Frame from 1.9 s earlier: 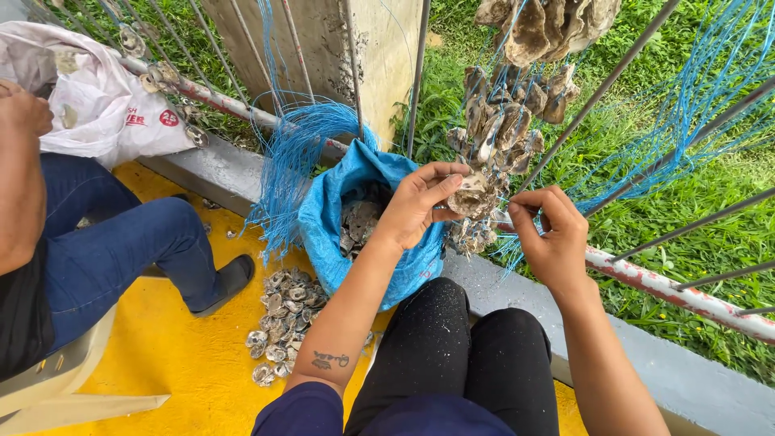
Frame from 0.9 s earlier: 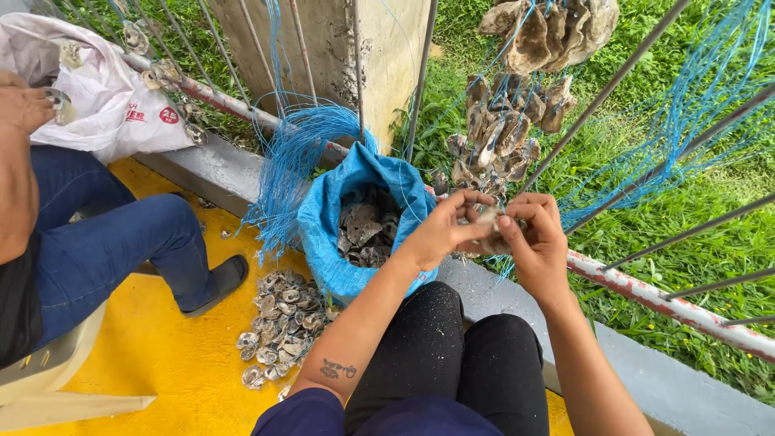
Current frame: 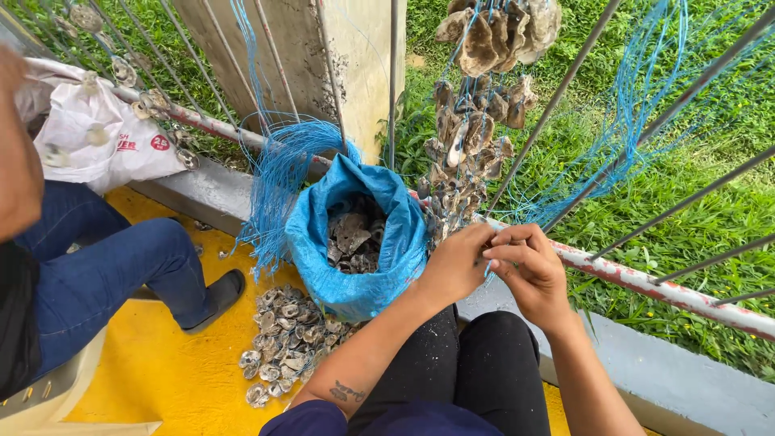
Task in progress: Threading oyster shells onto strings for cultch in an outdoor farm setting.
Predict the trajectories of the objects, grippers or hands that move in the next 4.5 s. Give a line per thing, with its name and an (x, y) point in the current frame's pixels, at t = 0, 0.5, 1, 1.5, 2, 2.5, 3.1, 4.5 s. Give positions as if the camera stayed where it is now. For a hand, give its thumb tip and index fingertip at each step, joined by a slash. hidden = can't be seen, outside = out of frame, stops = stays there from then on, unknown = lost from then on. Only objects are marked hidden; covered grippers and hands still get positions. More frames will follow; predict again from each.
round oyster shell: (489, 251) (463, 236) (437, 189) (443, 134) (447, 140) (455, 140) (461, 132) (460, 135)
blue nylon string: (489, 264) (536, 299) (499, 305) (488, 275) (458, 285) (467, 91) (479, 96) (472, 111)
left hand: (494, 260)/(492, 242) (466, 239)/(460, 234) (450, 181)/(444, 165) (451, 131)/(448, 121) (450, 137)/(447, 134) (462, 141)/(462, 128) (466, 132)/(468, 120) (467, 139)/(464, 133)
right hand: (489, 266)/(488, 255) (616, 372)/(612, 359) (603, 433)/(592, 424) (562, 425)/(553, 421) (592, 278)/(589, 266) (498, 81)/(491, 74) (498, 111)/(492, 106) (486, 220)/(485, 213)

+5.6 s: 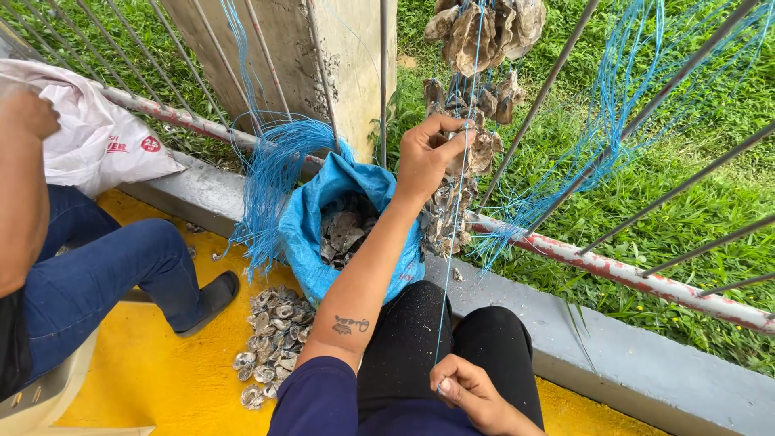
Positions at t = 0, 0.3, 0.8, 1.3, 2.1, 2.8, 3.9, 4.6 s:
round oyster shell: (476, 150) (477, 151) (443, 145) stops
blue nylon string: (453, 242) (454, 243) (509, 232) (505, 239) (491, 244) (490, 231) (488, 231) (459, 198)
left hand: (469, 134)/(469, 129) (472, 136)/(470, 130) (373, 182)/(368, 168) (348, 217)/(350, 214) (328, 237)/(328, 233) (328, 226)/(324, 216) (367, 194)/(358, 180) (386, 186)/(392, 177)
right hand: (444, 385)/(438, 390) (446, 387)/(441, 392) (540, 304)/(530, 304) (583, 309)/(582, 313) (567, 314)/(560, 314) (587, 315)/(579, 317) (554, 279)/(550, 273) (451, 201)/(456, 198)

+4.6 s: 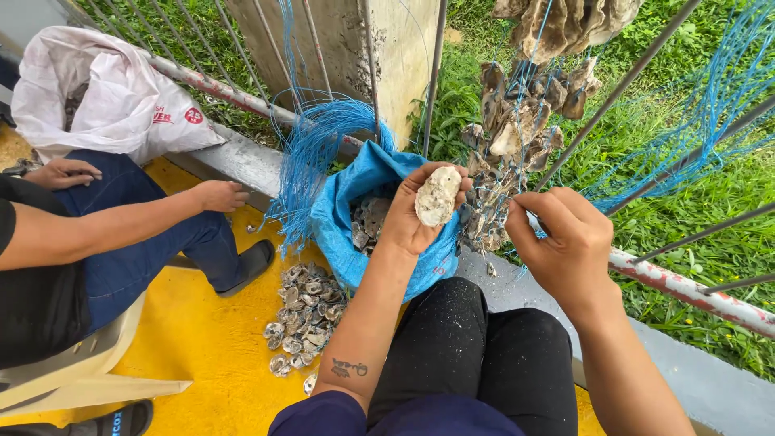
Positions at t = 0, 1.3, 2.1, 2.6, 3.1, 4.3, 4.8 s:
pale oval oyster shell: (437, 196) (509, 214) (526, 236) (523, 252) (505, 237) (492, 203) (483, 220)
blue nylon string: (523, 200) (529, 202) (534, 205) (548, 240) (526, 266) (509, 277) (496, 284)
left hand: (437, 176)/(445, 167) (509, 192)/(505, 169) (533, 220)/(524, 177) (533, 255)/(534, 238) (506, 245)/(507, 232) (494, 202)/(495, 187) (485, 218)/(485, 205)
right hand: (514, 202)/(520, 200) (539, 210)/(545, 209) (534, 219)/(532, 213) (557, 255)/(562, 249) (669, 323)/(660, 318) (563, 370)/(557, 373) (593, 332)/(587, 322)

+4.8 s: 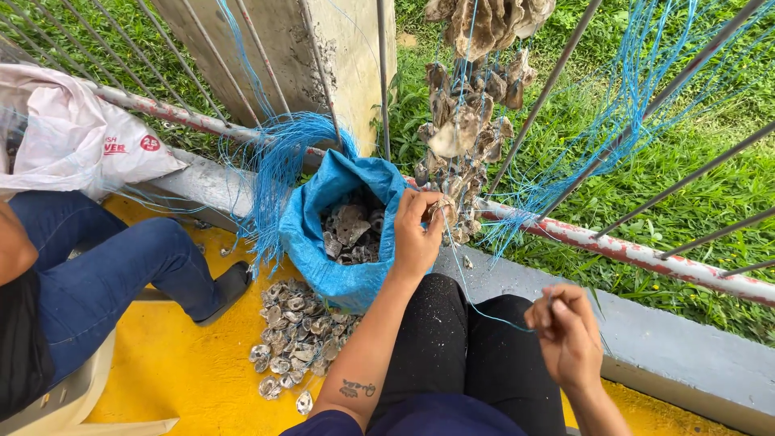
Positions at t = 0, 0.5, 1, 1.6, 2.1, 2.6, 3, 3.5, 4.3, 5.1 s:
pale oval oyster shell: (442, 212) (436, 224) (432, 220) (435, 221) (438, 219) (442, 234) (448, 230) (452, 226) (452, 225) (460, 235)
blue nylon string: (461, 272) (461, 210) (450, 186) (450, 185) (453, 183) (456, 190) (464, 189) (473, 205) (484, 213) (461, 266)
left hand: (444, 210)/(441, 198) (441, 223)/(441, 208) (437, 226)/(442, 206) (438, 220)/(443, 198) (441, 221)/(444, 196) (455, 225)/(454, 205) (458, 226)/(457, 209) (457, 218)/(457, 201) (459, 218)/(458, 205) (468, 222)/(465, 208)
right hand: (555, 306)/(548, 297) (495, 212)/(489, 199) (463, 198)/(439, 180) (462, 194)/(450, 183) (471, 197)/(457, 188) (465, 207)/(457, 196) (466, 208)/(466, 204) (496, 236)/(491, 234) (537, 253)/(533, 249) (460, 400)/(475, 396)

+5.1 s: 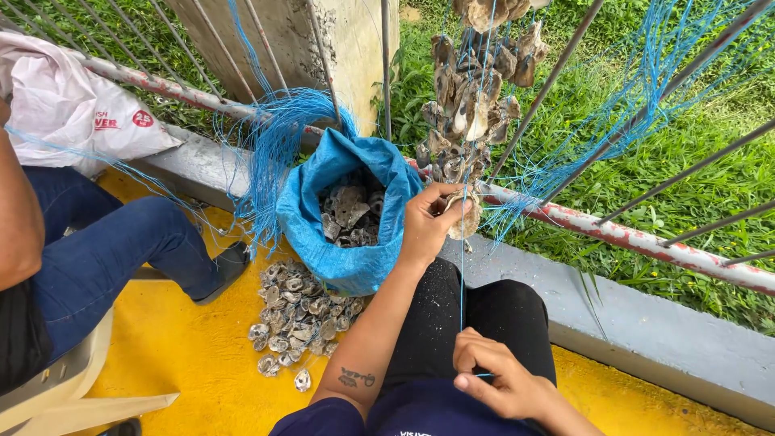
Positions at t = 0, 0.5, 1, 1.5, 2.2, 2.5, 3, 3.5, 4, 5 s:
pale oval oyster shell: (463, 217) (472, 218) (448, 197) (464, 150) stops
curved oyster shell: hidden hidden hidden hidden hidden hidden (346, 176) (366, 179) (363, 197) (422, 208)
blue nylon string: (463, 248) (473, 261) (476, 258) (508, 245) (519, 241) (518, 242) (510, 239) (492, 231) (487, 230) (472, 216)
left hand: (469, 204)/(467, 190) (483, 209)/(484, 196) (457, 224)/(455, 193) (347, 207)/(344, 200) (327, 197)/(325, 194) (328, 201)/(322, 192) (331, 185)/(333, 181) (345, 182)/(346, 180) (345, 181)/(358, 181) (425, 212)/(422, 192)
right hand: (459, 381)/(474, 378) (469, 390)/(483, 391) (470, 337)/(483, 336) (555, 305)/(537, 296) (561, 300)/(543, 294) (561, 299)/(542, 291) (546, 285)/(537, 277) (502, 262)/(500, 259) (493, 256)/(492, 253) (475, 227)/(477, 221)

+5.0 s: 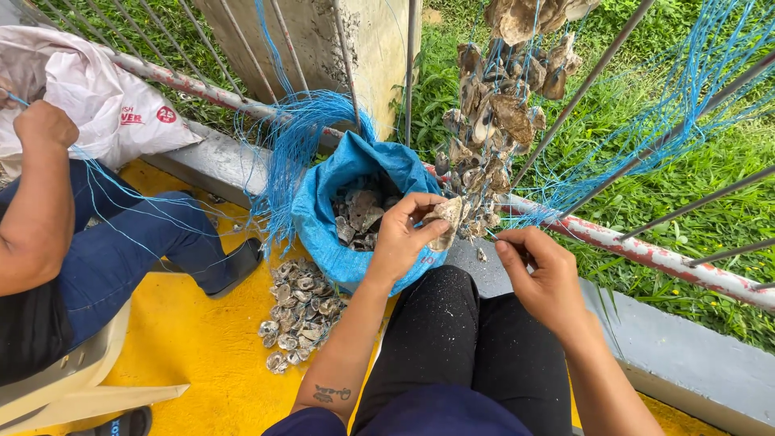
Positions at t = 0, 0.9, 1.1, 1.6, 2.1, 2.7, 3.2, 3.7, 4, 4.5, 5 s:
curved oyster shell: (444, 222) (464, 231) (465, 231) (479, 239) (492, 257) (528, 283) (533, 297) (498, 251) (489, 233) (480, 240) (487, 238)
blue nylon string: (496, 234) (487, 223) (486, 223) (494, 228) (502, 237) (520, 249) (526, 256) (518, 266) (512, 261) (513, 258) (502, 275)
left hand: (447, 226)/(445, 205) (466, 239)/(452, 208) (469, 243)/(455, 218) (483, 250)/(474, 234) (498, 267)/(494, 246) (533, 287)/(532, 250) (543, 301)/(542, 280) (507, 250)/(501, 245) (496, 231)/(485, 218) (489, 236)/(480, 234) (492, 236)/(488, 222)
right hand: (500, 245)/(502, 239) (490, 240)/(490, 231) (489, 242)/(489, 232) (503, 249)/(506, 234) (501, 250)/(501, 244) (531, 271)/(533, 267) (545, 285)/(548, 279) (550, 290)/(550, 286) (537, 290)/(538, 287) (541, 272)/(539, 269) (494, 308)/(496, 306)

